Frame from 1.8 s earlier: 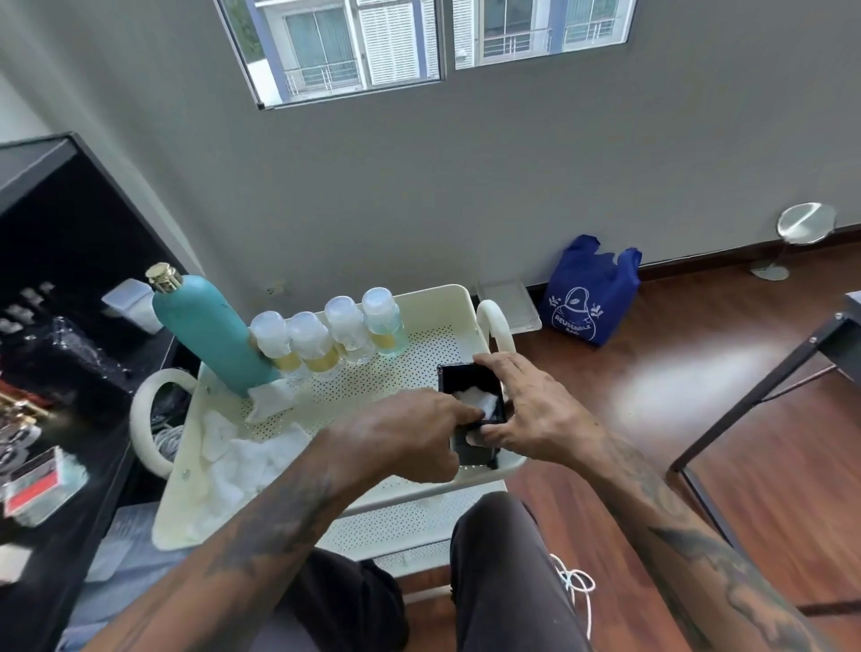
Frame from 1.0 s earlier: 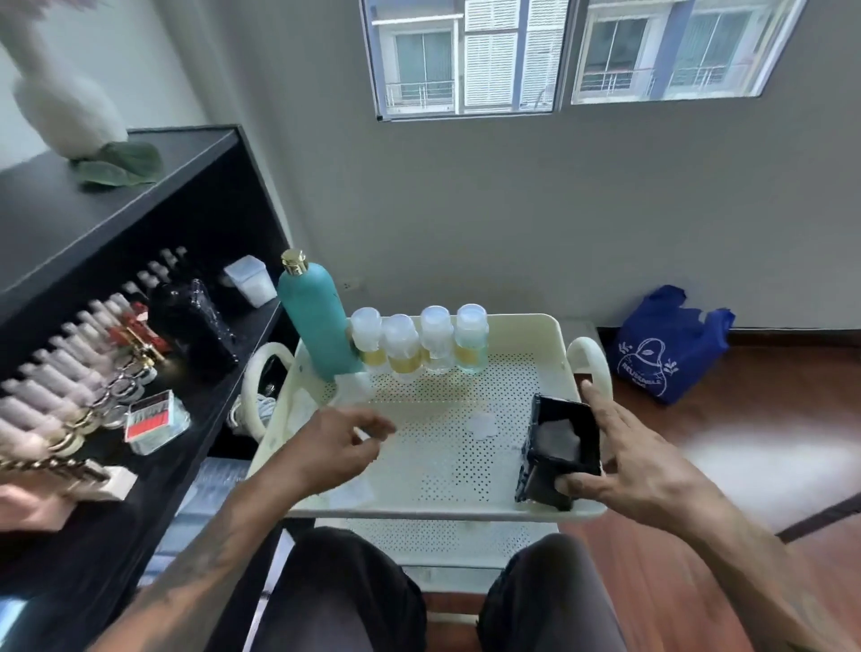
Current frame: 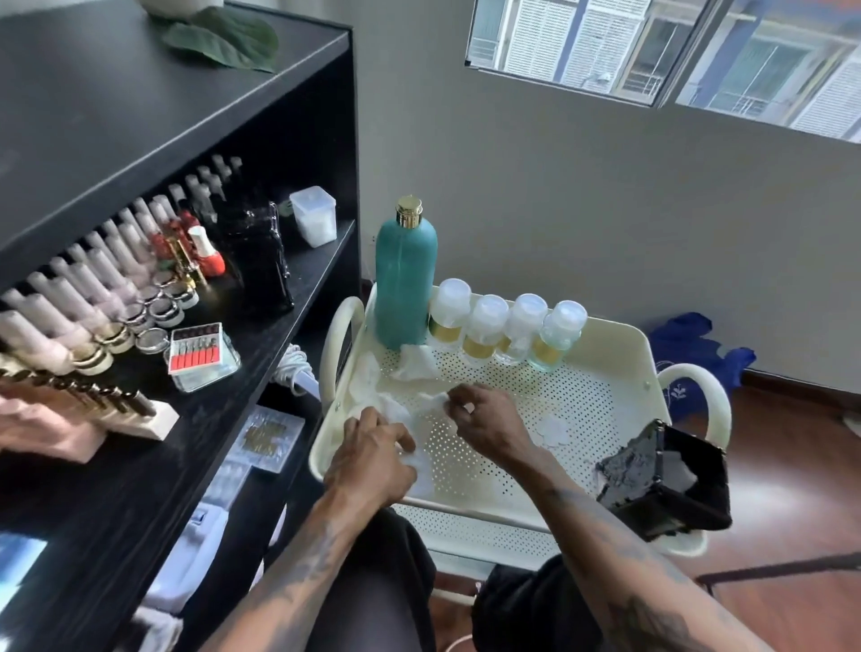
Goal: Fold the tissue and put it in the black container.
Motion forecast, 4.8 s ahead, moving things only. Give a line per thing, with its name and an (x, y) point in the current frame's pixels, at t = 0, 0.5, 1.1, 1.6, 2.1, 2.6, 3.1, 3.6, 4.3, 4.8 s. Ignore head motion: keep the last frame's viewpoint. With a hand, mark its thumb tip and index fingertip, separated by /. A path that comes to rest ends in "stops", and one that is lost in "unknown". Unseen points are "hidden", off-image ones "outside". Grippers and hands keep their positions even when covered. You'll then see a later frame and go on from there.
black square container: (669, 481) (669, 481) (669, 481) (669, 481) (682, 488) (685, 503) (698, 495) (700, 484) (683, 488) (669, 481)
white tissue: (430, 402) (582, 404) (652, 448) (708, 483) (708, 483) hidden hidden hidden hidden hidden
white tissue: hidden (401, 418) (401, 418) (406, 419) (438, 428) (693, 454) (695, 481) (687, 478) (676, 474) (676, 474)
left hand: (410, 459)/(413, 436) (415, 481)/(426, 452) (417, 468)/(423, 458) (411, 448)/(419, 436) (474, 442)/(456, 420) (713, 455)/(708, 441) (741, 480)/(718, 453) (657, 509)/(654, 504) (409, 437)/(395, 417) (382, 436)/(394, 414)
right hand: (453, 401)/(448, 397) (597, 410)/(594, 405) (689, 464)/(683, 466) (760, 506)/(731, 426) (693, 518)/(695, 433) (695, 520)/(703, 445) (701, 518)/(710, 436) (697, 523)/(704, 440) (698, 514)/(703, 436) (449, 370)/(430, 361)

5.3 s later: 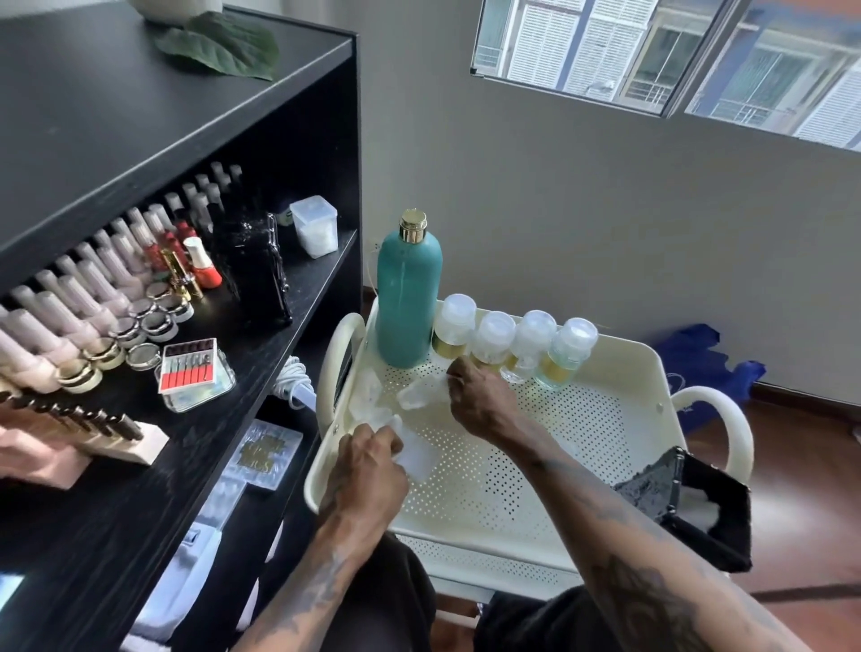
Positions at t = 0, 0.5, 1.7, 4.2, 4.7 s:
black square container: (690, 508) (690, 508) (716, 536) (694, 516) (745, 547)
white tissue: (425, 391) (557, 425) (722, 505) hidden hidden
white tissue: hidden (396, 436) (402, 430) hidden (720, 515)
left hand: (390, 454)/(397, 431) (398, 461)/(399, 442) (399, 458)/(408, 449) (661, 529)/(680, 512) (651, 526)/(698, 505)
right hand: (452, 374)/(450, 378) (594, 419)/(581, 432) (710, 516)/(706, 452) unknown

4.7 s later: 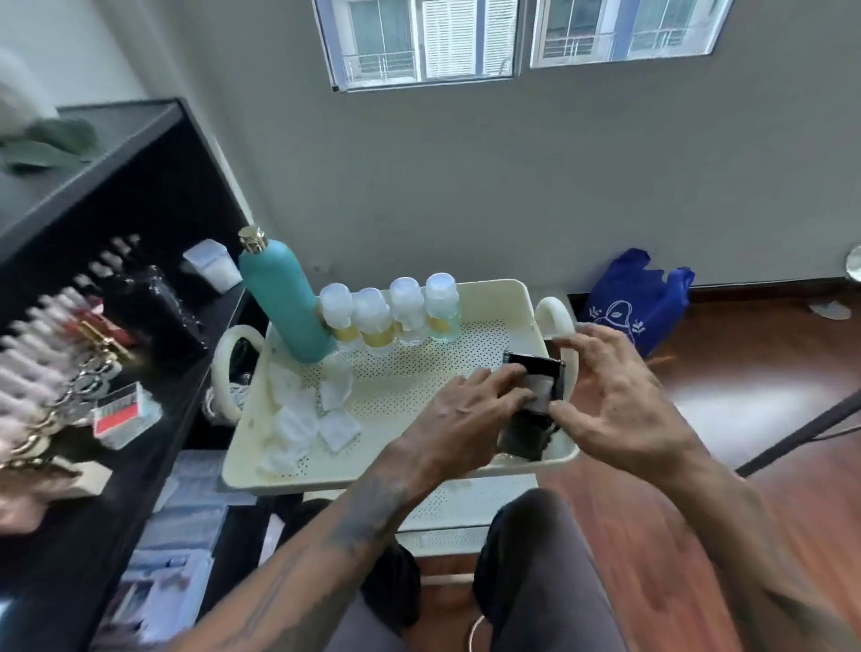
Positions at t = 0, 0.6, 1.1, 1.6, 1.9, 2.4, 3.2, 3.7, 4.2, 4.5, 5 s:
black square container: (531, 403) (485, 384) (480, 384) (482, 384) (484, 386) (489, 386) (481, 384) (463, 389) stops
white tissue: (535, 390) (486, 365) (486, 365) (486, 365) hidden hidden hidden hidden hidden hidden hidden
white tissue: (338, 430) (342, 422) (316, 390) (385, 354) (483, 323) (489, 359) (486, 363) (486, 363) (486, 363) (486, 363) hidden
white tissue: (335, 387) (335, 387) (335, 387) (335, 387) (335, 387) (335, 387) (335, 387) (335, 387) (335, 387) (338, 395) (409, 332)
left hand: (484, 415)/(520, 388) (331, 423)/(331, 424) (301, 385)/(315, 389) (381, 349)/(391, 360) (476, 319)/(468, 320) (470, 363)/(475, 335) (368, 378)/(394, 361) (297, 441)/(295, 415) (306, 437)/(303, 424) (312, 433)/(299, 434) (298, 435)/(294, 411)
right hand: (546, 411)/(547, 345) (497, 394)/(500, 328) (489, 390)/(498, 326) (491, 390)/(500, 326) (491, 389)/(502, 331) (489, 388)/(498, 325) (489, 391)/(495, 327) (437, 353)/(444, 291) (350, 399)/(330, 385) (339, 393)/(345, 395) (425, 326)/(417, 321)

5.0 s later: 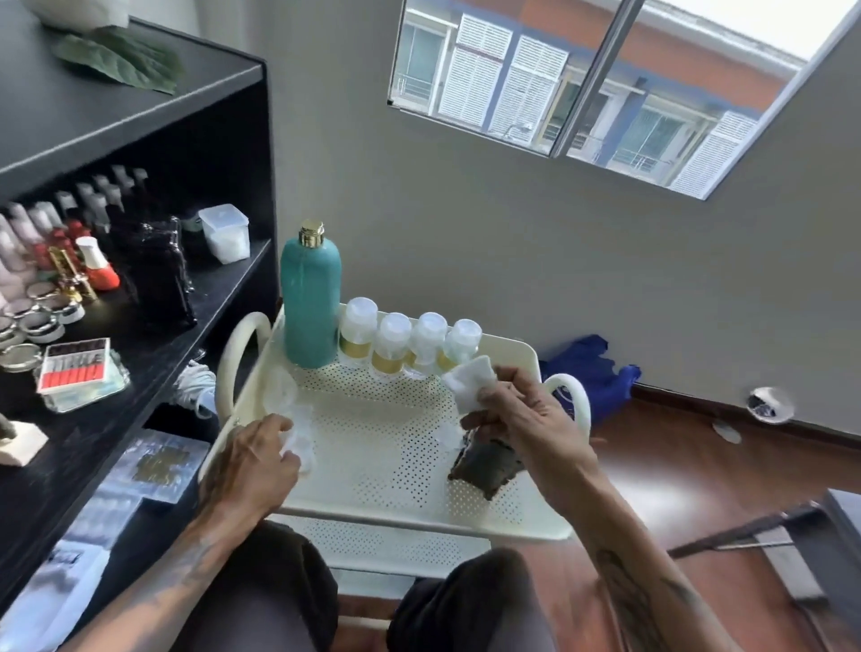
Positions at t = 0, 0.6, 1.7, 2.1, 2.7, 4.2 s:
black square container: (487, 461) (487, 461) (505, 447) (514, 451) (521, 448) (496, 441)
white tissue: (470, 383) (503, 420) (511, 427) hidden hidden hidden
white tissue: (299, 444) (293, 450) (456, 394) (519, 421) (521, 430) (508, 425)
left hand: (290, 449)/(289, 419) (290, 450)/(299, 439) (455, 385)/(448, 377) (516, 395)/(506, 401) (502, 463)/(503, 438) (301, 464)/(310, 456)
right hand: (492, 384)/(483, 376) (502, 417)/(507, 432) (506, 456)/(530, 394) (511, 454)/(533, 395) (512, 456)/(534, 395) (311, 384)/(308, 370)

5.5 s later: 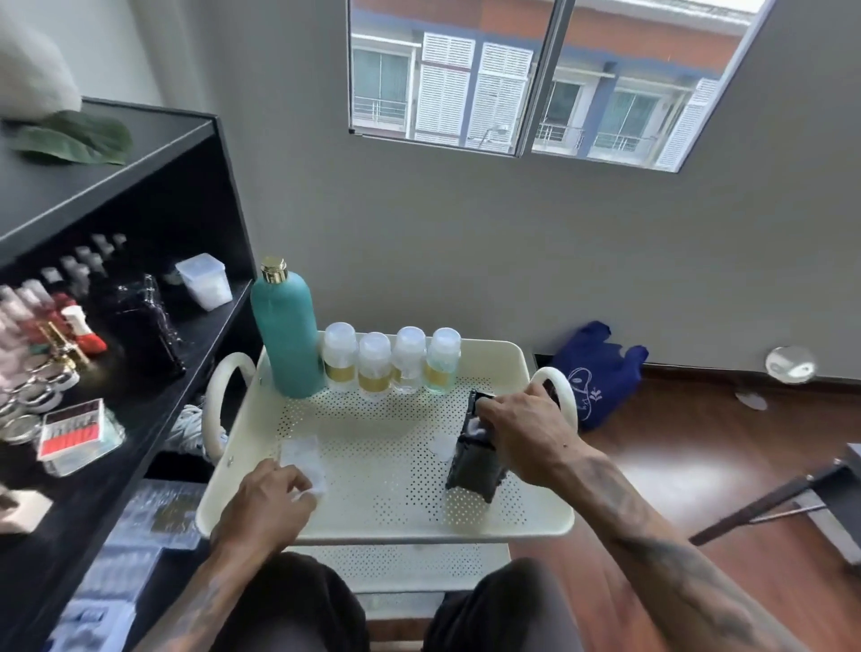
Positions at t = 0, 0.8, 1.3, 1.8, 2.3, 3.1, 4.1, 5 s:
black square container: (476, 454) (482, 443) (490, 442) (492, 440) (497, 442) (482, 442) (446, 453) (481, 455)
white tissue: (304, 467) (312, 458) (334, 438) (374, 406) (499, 422) (485, 427) hidden hidden
white tissue: hidden hidden hidden (342, 470) (342, 470) (342, 470) (452, 408) (483, 430)
white tissue: hidden hidden hidden hidden (315, 453) (315, 453) (311, 450) (355, 422)
left hand: (315, 489)/(312, 487) (302, 459)/(304, 455) (318, 437)/(309, 432) (371, 411)/(368, 404) (481, 411)/(488, 414) (302, 456)/(316, 444) (309, 456)/(314, 447) (345, 424)/(352, 415)
right hand: (487, 420)/(487, 424) (488, 456)/(495, 402) (491, 454)/(509, 380) (489, 456)/(507, 381) (490, 457)/(505, 385) (481, 462)/(495, 385) (465, 394)/(468, 394) (475, 477)/(498, 390)

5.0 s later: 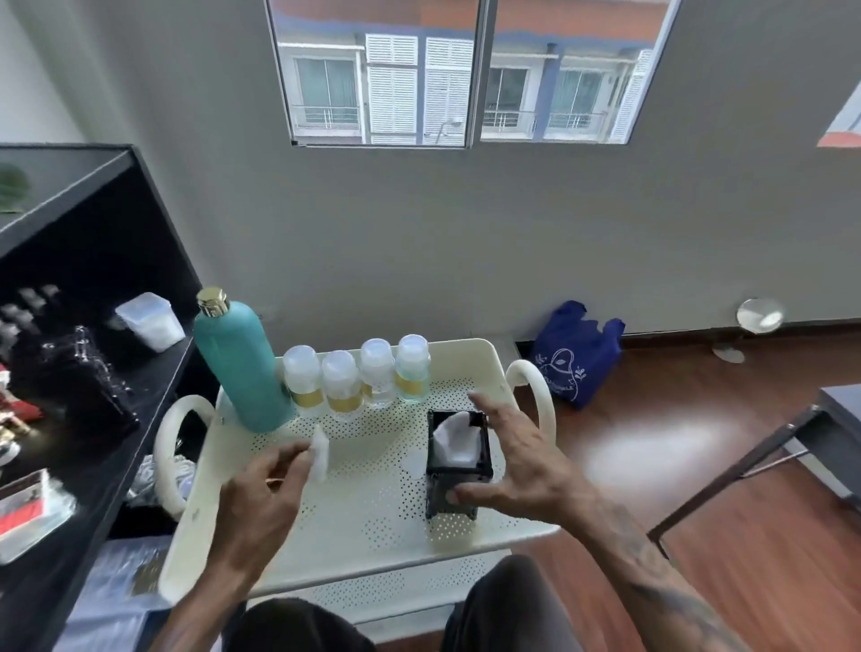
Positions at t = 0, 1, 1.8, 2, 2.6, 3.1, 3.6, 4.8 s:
black square container: (457, 465) (462, 458) (479, 458) (485, 459) (486, 459) (485, 455) (481, 465) (524, 481)
white tissue: (318, 454) (469, 447) (485, 445) (485, 445) hidden hidden hidden hidden
small white tissue piece: (414, 464) hidden hidden (437, 464) (504, 440) (512, 441) (510, 468) (510, 468)
left hand: (309, 456)/(316, 446) (448, 475)/(473, 456) (434, 474)/(433, 456) (423, 468)/(418, 464) (484, 434)/(492, 418) (491, 453)/(479, 475) (357, 509)/(354, 496) (312, 556)/(312, 503)
right hand: (452, 491)/(467, 394) (456, 489)/(469, 400) (477, 496)/(485, 402) (480, 497)/(493, 404) (474, 494)/(486, 401) (476, 486)/(486, 400) (478, 492)/(482, 405) (398, 502)/(394, 431)

